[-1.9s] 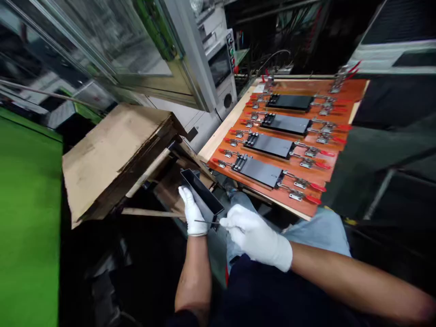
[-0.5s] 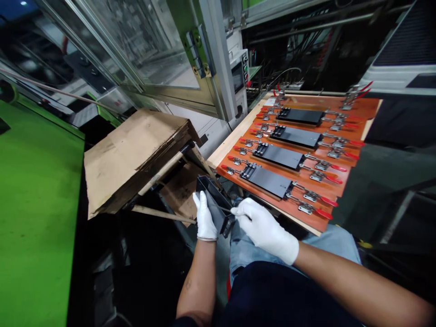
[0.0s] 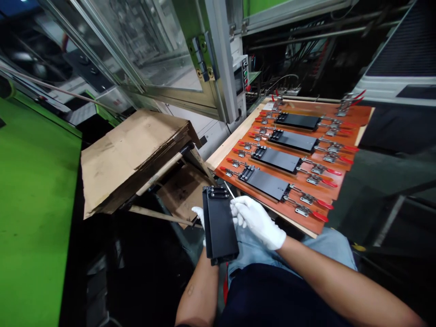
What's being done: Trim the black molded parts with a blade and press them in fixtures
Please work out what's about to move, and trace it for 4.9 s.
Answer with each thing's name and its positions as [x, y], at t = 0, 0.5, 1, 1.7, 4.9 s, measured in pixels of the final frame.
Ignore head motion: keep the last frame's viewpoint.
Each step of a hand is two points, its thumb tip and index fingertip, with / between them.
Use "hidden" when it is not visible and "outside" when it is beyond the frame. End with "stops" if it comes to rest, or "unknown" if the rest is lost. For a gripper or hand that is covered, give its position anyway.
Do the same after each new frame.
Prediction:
black molded plastic housing: [219, 212] [226, 220] [223, 217] hidden [207, 215]
thin metal trimming blade: [231, 193] [225, 194] [219, 195] [214, 196] [197, 191]

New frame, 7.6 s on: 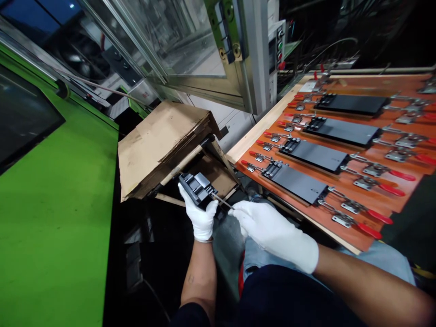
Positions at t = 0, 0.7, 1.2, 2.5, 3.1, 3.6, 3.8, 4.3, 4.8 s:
black molded plastic housing: [198, 191] [194, 196] hidden [203, 197] [208, 194] [212, 191] [213, 193] [209, 194] [209, 194]
thin metal trimming blade: [224, 202] [232, 201] [230, 202] [244, 208] [245, 205] [243, 205] [245, 214] [253, 191] [246, 196]
right hand: [234, 211]/[238, 226] [240, 206]/[240, 219] [236, 208]/[232, 219] [251, 217]/[246, 219] [256, 216]/[248, 215] [262, 214]/[261, 221] [266, 217]/[268, 226] [264, 204]/[254, 208] [257, 214]/[248, 203]

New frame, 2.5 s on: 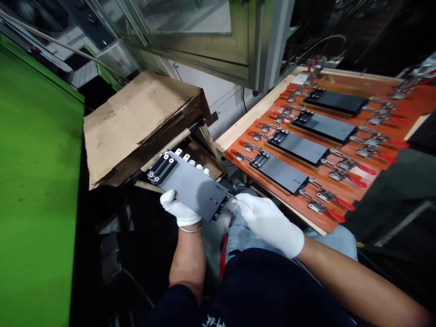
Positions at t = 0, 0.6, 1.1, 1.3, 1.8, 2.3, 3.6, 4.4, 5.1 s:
black molded plastic housing: [190, 186] [197, 183] [201, 179] [202, 182] [198, 183] [198, 183] [187, 182] [191, 183] [194, 183]
thin metal trimming blade: [232, 197] [234, 194] [232, 195] [234, 204] [243, 180] [235, 185] [228, 187] [224, 216] [221, 213]
left hand: [174, 188]/[181, 160] [179, 184]/[188, 158] [183, 180]/[193, 157] [182, 179]/[196, 161] [178, 182]/[191, 158] [181, 181]/[188, 155] [157, 177]/[173, 158] [167, 184]/[180, 156] [170, 184]/[183, 156]
right hand: [239, 206]/[233, 209] [245, 205]/[237, 204] [251, 204]/[249, 210] [255, 206]/[256, 215] [254, 193]/[243, 198] [245, 203]/[237, 192] [237, 191]/[230, 200] [243, 221]/[232, 226] [242, 220]/[229, 219]

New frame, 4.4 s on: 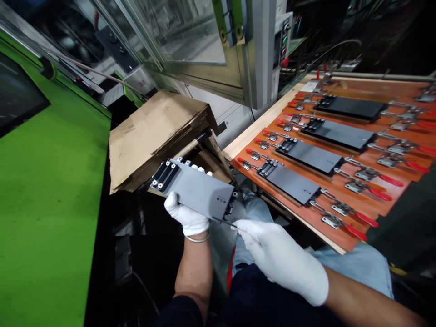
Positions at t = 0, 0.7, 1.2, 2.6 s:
thin metal trimming blade: [226, 223] [223, 221] [225, 208] [223, 220]
right hand: [244, 229]/[234, 234] [244, 229]/[231, 228] [241, 224]/[230, 220] [240, 225]/[234, 232]

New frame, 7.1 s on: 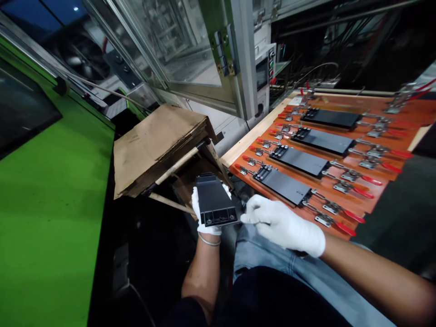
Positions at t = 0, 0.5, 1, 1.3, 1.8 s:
black molded plastic housing: [215, 201] [219, 199] [219, 199] [220, 200] [201, 199]
thin metal trimming blade: [233, 223] [229, 223] [220, 212] [219, 215] [239, 203]
left hand: [197, 187]/[214, 182] [201, 185]/[222, 184] [201, 186]/[222, 186] [201, 185]/[221, 187] [176, 186]/[199, 172]
right hand: [252, 214]/[243, 222] [245, 216]/[238, 223] [239, 212]/[231, 218] [238, 216]/[230, 223] [258, 215]/[248, 218]

